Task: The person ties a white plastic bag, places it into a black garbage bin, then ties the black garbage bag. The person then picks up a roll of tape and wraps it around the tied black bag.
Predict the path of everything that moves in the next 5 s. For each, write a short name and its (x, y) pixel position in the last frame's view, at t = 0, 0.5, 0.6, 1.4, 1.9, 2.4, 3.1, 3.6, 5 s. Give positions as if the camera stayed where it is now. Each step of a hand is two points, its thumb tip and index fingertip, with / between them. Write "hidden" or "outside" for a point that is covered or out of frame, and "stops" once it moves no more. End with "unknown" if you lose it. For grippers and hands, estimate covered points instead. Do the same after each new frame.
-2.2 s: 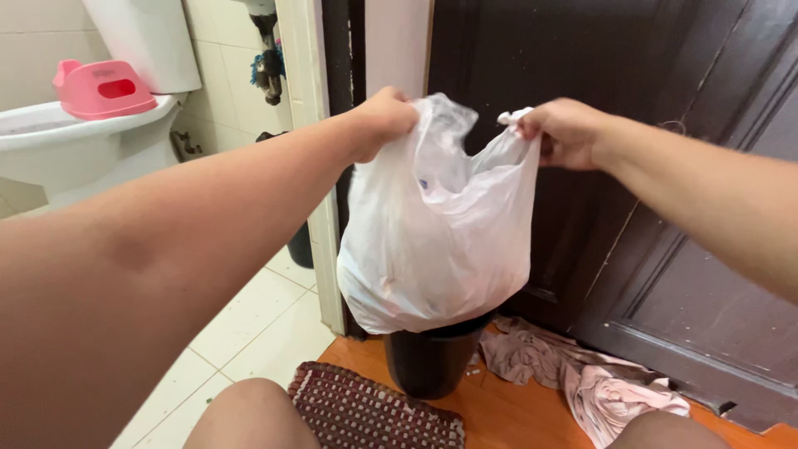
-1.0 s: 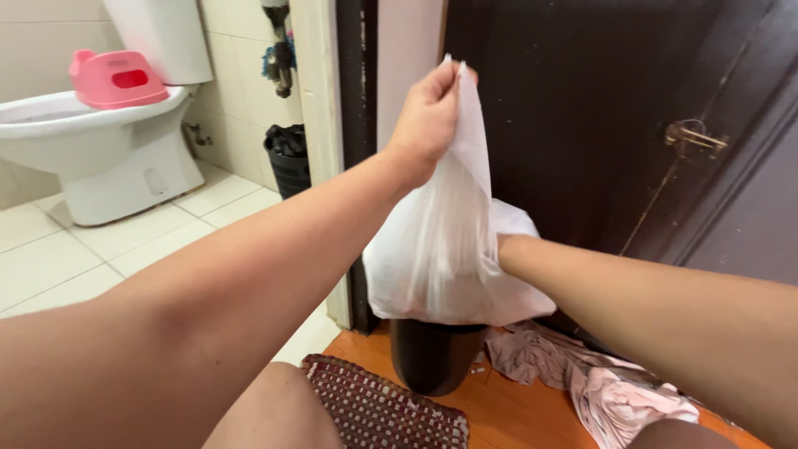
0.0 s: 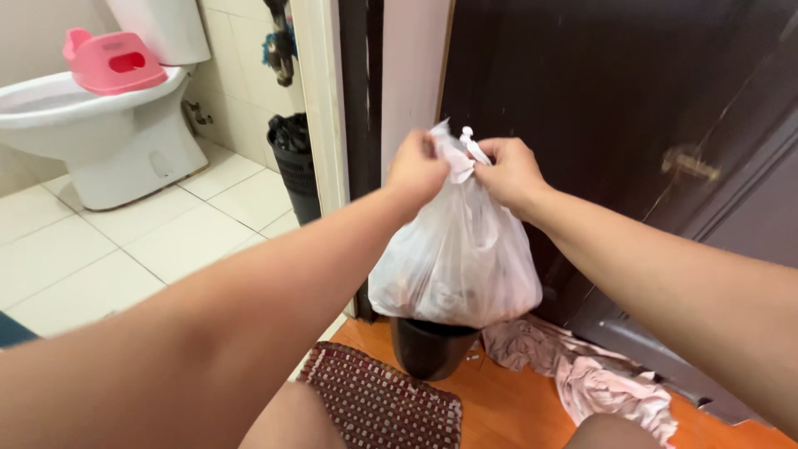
white plastic bag: (455, 256) (467, 109) (458, 62) outside outside outside outside outside outside
left hand: (446, 164)/(436, 145) (468, 29)/(416, 41) outside/(387, 9) outside outside outside outside outside outside
right hand: (469, 166)/(463, 162) outside outside outside outside outside outside outside outside

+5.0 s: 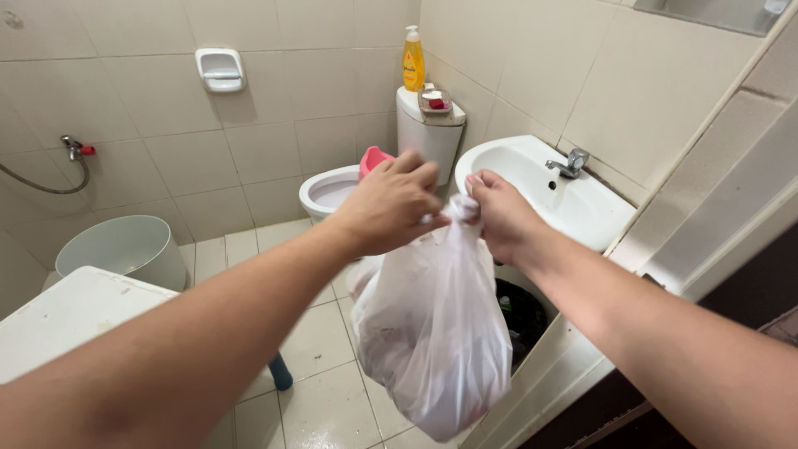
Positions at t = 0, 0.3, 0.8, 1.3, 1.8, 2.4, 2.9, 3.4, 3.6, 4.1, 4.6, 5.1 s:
white plastic bag: (434, 334) (450, 312) (429, 301) (414, 312) (377, 293) (419, 266) (421, 220) (413, 196) (422, 200) (440, 261) (496, 315) (484, 306)
black garbage bag: (521, 314) (521, 314) (521, 314) (521, 314) (521, 314) hidden hidden hidden hidden hidden (493, 310) (467, 304)
dark perforated garbage bin: hidden hidden (504, 341) (504, 341) (504, 341) hidden hidden hidden hidden hidden (472, 347) (460, 332)
left hand: (445, 230)/(425, 223) (402, 245)/(381, 252) (402, 172)/(419, 189) (439, 196)/(440, 205) (413, 195)/(419, 188) (429, 206)/(426, 200) (445, 205)/(449, 196) (449, 209)/(446, 207) (449, 207)/(437, 211) (484, 237)/(491, 246) (469, 352)/(501, 334) (458, 346)/(461, 344)
right hand: (469, 177)/(466, 188) (497, 198)/(493, 212) (481, 162)/(480, 176) (458, 180)/(437, 199) (424, 207)/(411, 203) (449, 212)/(442, 212) (460, 210)/(452, 208) (470, 219)/(469, 224) (488, 238)/(486, 241) (485, 278)/(496, 278) (552, 316)/(555, 315) (524, 315)/(516, 314)

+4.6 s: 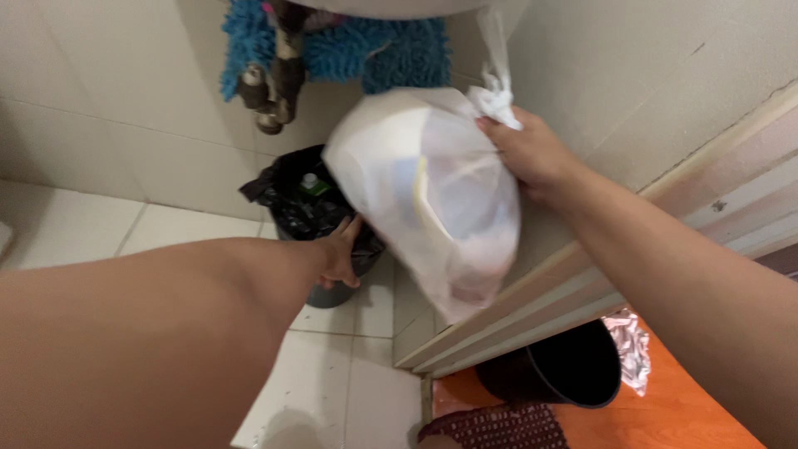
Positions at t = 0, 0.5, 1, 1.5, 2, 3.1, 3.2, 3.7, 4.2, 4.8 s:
white plastic bag: (430, 193) (357, 201) (308, 308) (297, 345) (294, 343) (315, 320) (315, 320) (315, 320) (345, 310) (348, 222)
black garbage bag: (305, 200) (270, 226) (228, 336) (233, 337) (244, 357) (302, 368) (312, 369) (308, 390) (314, 361) (306, 331)
dark perforated garbage bin: (324, 268) (299, 270) (322, 385) stops
left hand: (350, 281)/(351, 218) (337, 294)/(333, 286) (292, 420)/(263, 430) (251, 377)/(225, 406) (220, 430)/(203, 424) (204, 328)/(210, 320) (196, 317)/(206, 317) (255, 242)/(240, 260) (394, 360)/(366, 319) (321, 292)/(348, 280)
right hand: (480, 119)/(469, 117) (396, 161)/(377, 171) (368, 252)/(374, 270) (355, 341)/(349, 340) (337, 354)/(341, 360) (424, 349)/(422, 347) (427, 339)/(423, 338) (405, 294)/(404, 299) (388, 296)/(388, 305) (429, 299)/(440, 301)

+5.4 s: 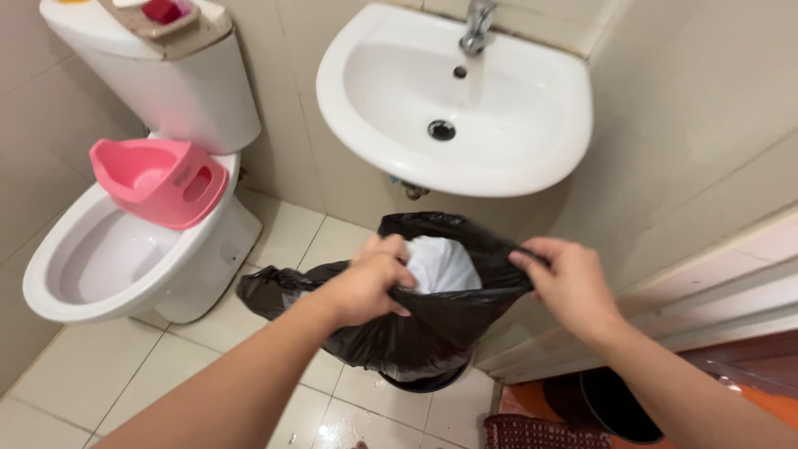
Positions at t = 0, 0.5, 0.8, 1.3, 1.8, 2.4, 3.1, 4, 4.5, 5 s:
white plastic bag: (439, 267) (458, 269) hidden hidden hidden hidden hidden hidden hidden hidden
black garbage bag: (405, 318) (439, 339) (448, 351) (460, 385) (484, 346) (453, 348) (432, 383) (478, 366) (467, 317) (440, 326)
left hand: (408, 319)/(414, 296) (420, 304)/(418, 272) (469, 299)/(466, 263) (479, 271)/(468, 276) (523, 317)/(555, 202) (430, 142)/(420, 162) (495, 173)/(551, 196) (508, 132)/(501, 130) (473, 174)/(458, 145) (453, 165)/(435, 156)
right hand: (515, 258)/(517, 260) (567, 232)/(554, 231) (600, 207)/(593, 208) (527, 277)/(499, 240) (515, 256)/(514, 218) (509, 305)/(457, 231) (434, 309)/(418, 290) (487, 212)/(481, 199) (484, 160)/(475, 150) (530, 189)/(523, 144)

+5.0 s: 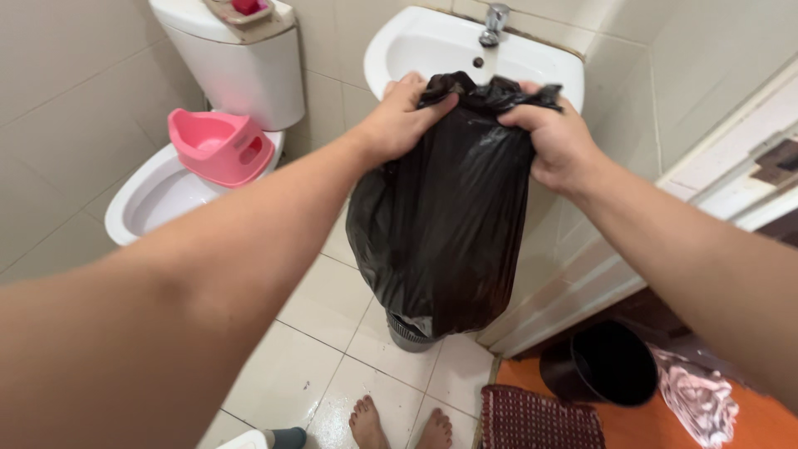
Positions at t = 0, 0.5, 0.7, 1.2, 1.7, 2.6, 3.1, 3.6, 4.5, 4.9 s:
black garbage bag: (443, 218) (437, 206) (441, 224) (453, 245) (460, 242) (458, 282) (469, 268) (476, 271) (466, 281) (461, 278)
left hand: (455, 101)/(444, 101) (331, 71)/(360, 64) (371, 68)/(388, 64) (456, 31)/(464, 36) (449, 131)/(455, 131) (476, 153)/(459, 157) (477, 178)/(494, 185) (535, 195)/(537, 165) (529, 190)/(537, 190) (526, 166)/(517, 181)
right hand: (504, 113)/(501, 85) (565, 97)/(566, 92) (557, 86)/(548, 81) (471, 154)/(467, 143) (524, 113)/(520, 85) (482, 150)/(469, 118) (532, 127)/(536, 129) (539, 122)/(533, 20) (550, 201)/(545, 204) (538, 198)/(522, 185)

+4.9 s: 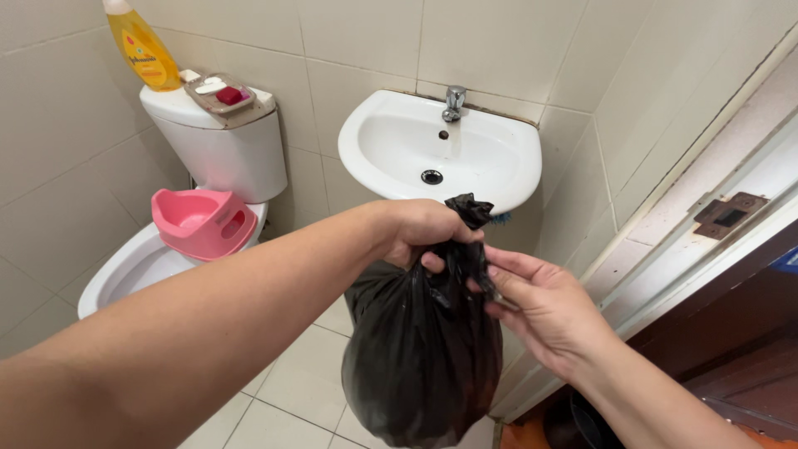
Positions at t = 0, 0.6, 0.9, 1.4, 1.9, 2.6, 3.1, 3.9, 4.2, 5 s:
black garbage bag: (424, 349) (440, 363) (454, 367) (465, 362) (436, 339) (441, 345) (409, 346) (417, 329) (415, 343) (417, 340)
left hand: (477, 234)/(470, 249) (473, 275)/(483, 266) (471, 268)/(503, 251) (483, 259)/(497, 246) (471, 261)/(488, 251) (443, 229)/(468, 206) (375, 293)/(388, 298) (468, 236)/(469, 237) (470, 196)/(472, 233) (458, 226)/(463, 232)
right hand: (488, 266)/(474, 253) (477, 247)/(493, 205) (479, 245)/(481, 210) (498, 229)/(507, 211) (474, 223)/(457, 217) (468, 154)/(462, 175) (503, 206)/(495, 223) (462, 167)/(447, 185) (465, 225)/(455, 200) (468, 235)/(468, 234)

